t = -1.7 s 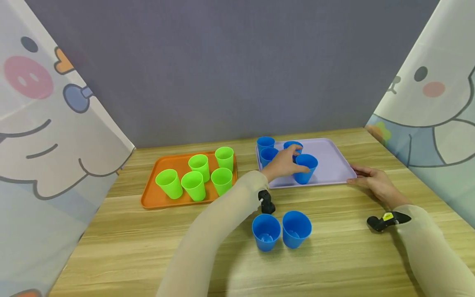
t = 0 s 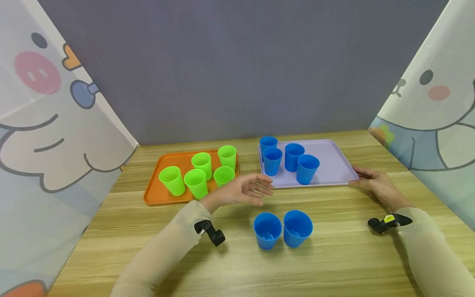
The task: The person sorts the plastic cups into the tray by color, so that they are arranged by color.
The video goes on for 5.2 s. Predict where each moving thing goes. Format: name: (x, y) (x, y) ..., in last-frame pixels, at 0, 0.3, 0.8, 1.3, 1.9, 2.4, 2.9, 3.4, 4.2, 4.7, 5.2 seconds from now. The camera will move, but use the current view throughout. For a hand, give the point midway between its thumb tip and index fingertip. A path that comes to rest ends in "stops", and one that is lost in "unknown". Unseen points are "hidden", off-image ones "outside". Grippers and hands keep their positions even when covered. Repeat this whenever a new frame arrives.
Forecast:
blue plastic cup: (268, 231) (268, 231) (268, 230) (269, 229) (265, 216) (268, 192) (272, 177) (274, 172) (275, 171) (282, 170) (287, 169)
left hand: (268, 196) (264, 213) (268, 231) (268, 234) (264, 220) (268, 194) (274, 178) (275, 172) (276, 171) (283, 172) (289, 170)

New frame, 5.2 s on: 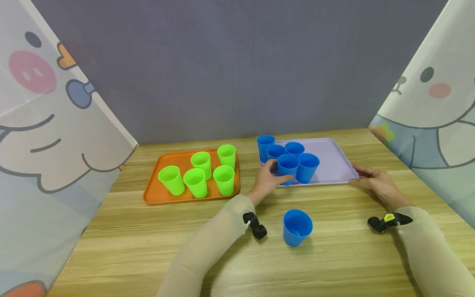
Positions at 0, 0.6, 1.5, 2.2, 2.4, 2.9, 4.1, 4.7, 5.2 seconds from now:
blue plastic cup: (298, 228) (298, 228) (298, 228) (298, 228) (298, 228) (298, 228) (281, 197) (270, 175) (269, 169)
left hand: (288, 169) (290, 170) (280, 171) (282, 201) (285, 213) (296, 229) (280, 197) (269, 174) (268, 169)

